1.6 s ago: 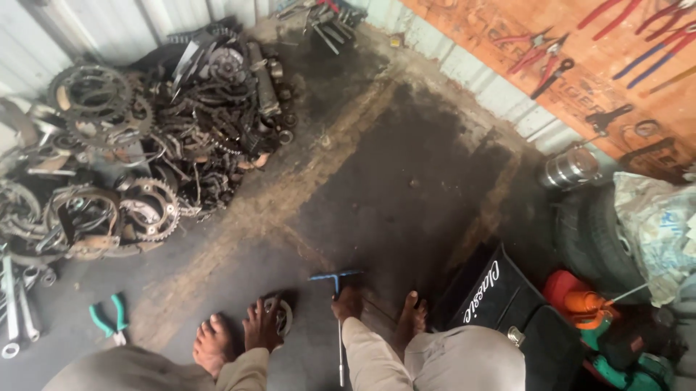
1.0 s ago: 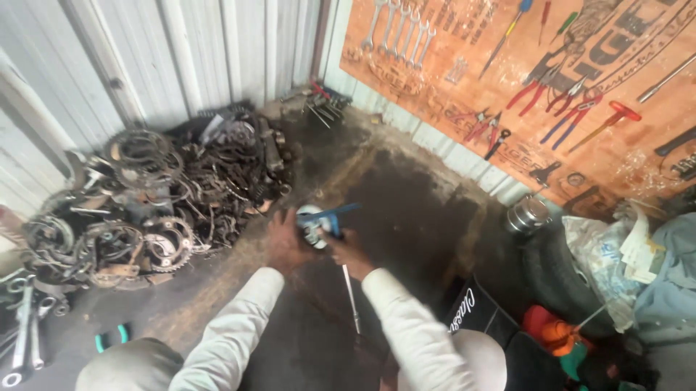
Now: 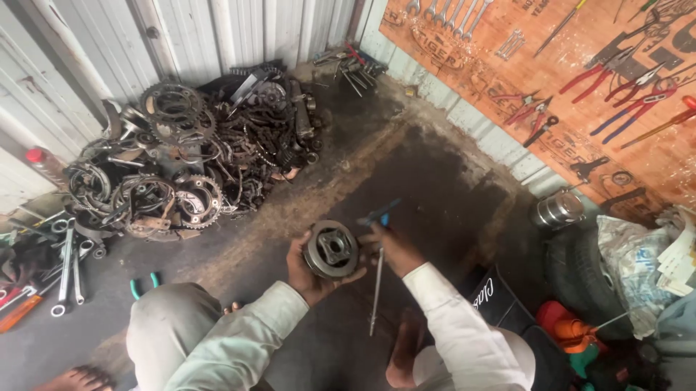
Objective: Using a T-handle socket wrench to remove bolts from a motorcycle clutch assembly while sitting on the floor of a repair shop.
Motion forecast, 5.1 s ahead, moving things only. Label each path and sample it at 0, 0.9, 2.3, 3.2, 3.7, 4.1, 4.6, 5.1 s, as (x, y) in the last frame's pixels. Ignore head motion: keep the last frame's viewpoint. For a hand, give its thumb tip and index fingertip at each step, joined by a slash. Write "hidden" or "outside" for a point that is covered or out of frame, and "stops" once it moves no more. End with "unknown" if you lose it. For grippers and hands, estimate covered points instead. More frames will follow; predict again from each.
T-handle socket wrench with blue grip: (380, 263) (430, 233) (447, 241) (438, 227) (436, 221) stops
round grey metal clutch assembly: (332, 249) (323, 264) (349, 259) (345, 262) (353, 267) (354, 269) (353, 270) (357, 275)
left hand: (306, 234)/(347, 233) (306, 249)/(334, 248) (344, 247)/(357, 245) (335, 244)/(357, 252) (338, 246)/(368, 259) (340, 248)/(368, 262) (338, 248)/(367, 261) (342, 251)/(373, 270)
right hand: (377, 220)/(365, 221) (518, 214)/(486, 216) (537, 224)/(497, 214) (529, 206)/(487, 196) (530, 201)/(482, 187) (519, 202)/(485, 188) (510, 188)/(479, 180) (502, 183)/(478, 184)

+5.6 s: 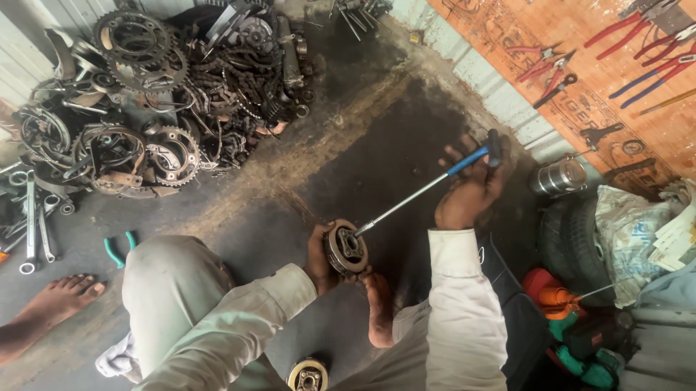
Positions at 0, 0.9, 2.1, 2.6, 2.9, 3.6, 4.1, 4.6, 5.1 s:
T-handle socket wrench with blue grip: (433, 182) (426, 182) (412, 182) (420, 179) (433, 194) (411, 186) (405, 184) (416, 192) (409, 181)
round grey metal clutch assembly: (346, 247) (342, 247) (324, 246) (333, 247) (336, 251) (336, 238) (335, 237) (343, 247) (342, 245)
left hand: (329, 222)/(362, 244) (325, 221)/(357, 239) (310, 221)/(338, 236) (314, 222)/(348, 240) (320, 226)/(351, 242) (321, 223)/(343, 224) (333, 234)/(342, 232) (343, 241)/(347, 243) (342, 240)/(347, 244)
right hand: (489, 156)/(506, 138) (492, 149)/(486, 135) (478, 134)/(478, 140) (508, 149)/(476, 138) (508, 148)/(483, 152) (471, 154)/(459, 153) (479, 157)/(442, 149) (488, 151)/(457, 153) (461, 159)/(458, 149)

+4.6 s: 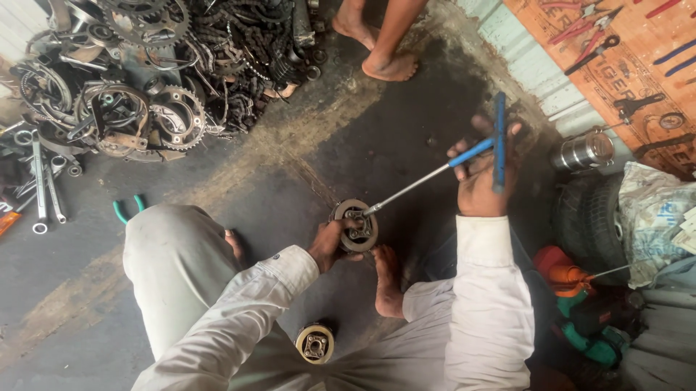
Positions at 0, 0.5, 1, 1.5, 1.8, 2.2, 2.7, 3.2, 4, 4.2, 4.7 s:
T-handle socket wrench with blue grip: (437, 172) (432, 160) (438, 176) (430, 164) (435, 169) (426, 161) (425, 164) (425, 163) (436, 181) (426, 183) (457, 183)
round grey metal clutch assembly: (355, 226) (354, 223) (358, 228) (355, 226) (355, 226) (352, 223) (352, 224) (350, 222) (338, 212) (336, 212) (353, 200)
left hand: (356, 220)/(359, 222) (355, 219)/(358, 222) (355, 224)/(360, 224) (353, 222)/(359, 225) (354, 222)/(358, 226) (351, 220)/(356, 224) (350, 220)/(355, 224) (349, 219)/(355, 222) (341, 206)/(342, 211) (339, 205)/(341, 209) (341, 197)/(358, 190)
right hand: (522, 128)/(486, 130) (493, 137)/(488, 125) (505, 129)/(482, 136) (516, 131)/(471, 120) (517, 129)/(476, 133) (477, 131)/(466, 112) (500, 131)/(456, 123) (487, 133)/(465, 123) (521, 139)/(485, 144) (496, 138)/(470, 142) (563, 145)/(520, 145)

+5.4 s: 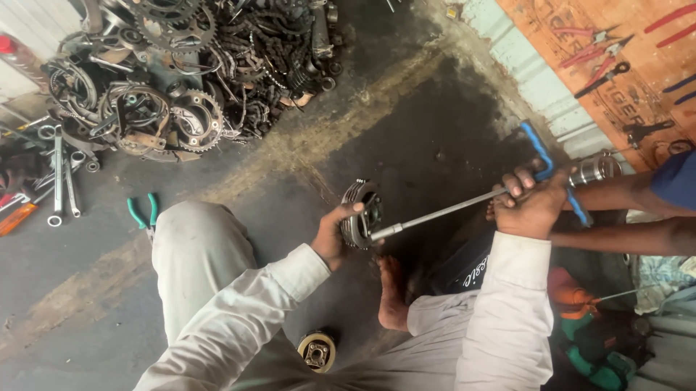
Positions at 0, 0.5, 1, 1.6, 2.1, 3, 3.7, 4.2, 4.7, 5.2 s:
T-handle socket wrench with blue grip: (471, 202) (460, 197) (451, 196) (450, 196) (450, 194) (447, 190) (446, 189) (442, 180) stops
round grey metal clutch assembly: (361, 214) (346, 213) (337, 213) (336, 211) (340, 214) (346, 225) stops
left hand: (356, 206)/(372, 200) (352, 206)/(351, 194) (342, 203)/(346, 201) (344, 198)/(335, 187) (346, 199)/(350, 200) (341, 203)/(355, 212) stops
right hand: (574, 163)/(536, 166) (561, 165)/(519, 164) (544, 163)/(506, 165) (535, 165)/(505, 172) (546, 158)/(510, 160) (555, 170)/(514, 151) (515, 161)/(499, 153) (485, 147)/(495, 147) (494, 148)/(494, 137) (485, 146)/(489, 145)

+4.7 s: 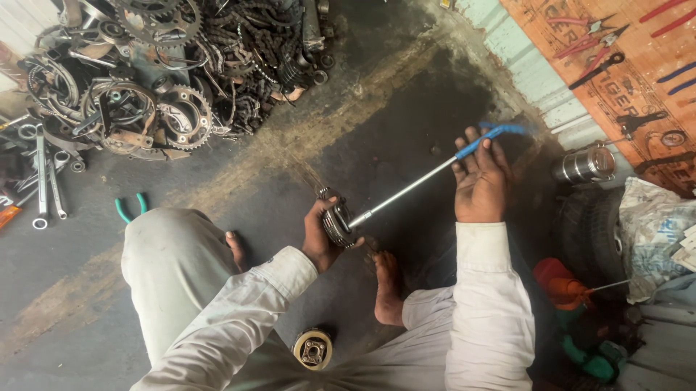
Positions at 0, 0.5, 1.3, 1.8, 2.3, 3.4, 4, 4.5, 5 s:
T-handle socket wrench with blue grip: (433, 173) (433, 175) (441, 173) (432, 173) (434, 176) (433, 189) (432, 185) (435, 192) (400, 229)
round grey metal clutch assembly: (336, 218) (337, 218) (338, 217) (336, 215) (330, 213) (328, 216) (332, 228) (339, 239) (335, 280)
left hand: (331, 199)/(348, 207) (331, 199)/(347, 208) (335, 200)/(345, 204) (335, 198)/(346, 205) (331, 198)/(341, 200) (331, 201)/(340, 202) (328, 204)/(345, 216) (328, 214)/(354, 226) (315, 259)/(342, 258)
right hand: (486, 142)/(486, 131) (477, 141)/(480, 139) (497, 145)/(496, 142) (489, 145)/(487, 144) (482, 151)/(489, 153) (498, 139)/(505, 153) (505, 147)/(507, 154) (530, 146)/(504, 157) (460, 181)/(441, 157)

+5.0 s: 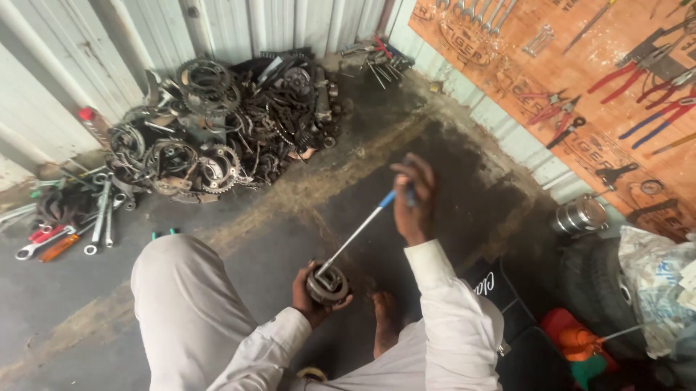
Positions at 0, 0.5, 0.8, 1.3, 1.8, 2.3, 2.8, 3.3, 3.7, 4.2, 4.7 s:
T-handle socket wrench with blue grip: (370, 218) (355, 215) (350, 211) (361, 214) (355, 223) (351, 243) (358, 227) (361, 216) (359, 215) (406, 193) (387, 169)
round grey metal clutch assembly: (327, 283) (324, 283) (328, 275) (332, 275) (329, 279) (326, 288) (330, 281) (328, 277) (328, 272) (351, 231) (342, 209)
left hand: (311, 262)/(336, 266) (309, 262)/(329, 266) (315, 258)/(338, 263) (317, 259)/(344, 267) (317, 263)/(341, 270) (314, 269)/(337, 270) (318, 265)/(339, 274) (314, 262)/(337, 267) (313, 257)/(335, 260) (330, 213)/(357, 214) (336, 193)/(348, 198)
right hand: (409, 176)/(401, 165) (382, 174)/(386, 163) (377, 179)/(386, 164) (427, 193)/(393, 172) (410, 175)/(379, 188) (391, 206)/(415, 197) (376, 188)/(401, 183) (382, 183)/(399, 177) (405, 204)/(406, 177) (494, 197)/(481, 144) (454, 148)/(443, 117)

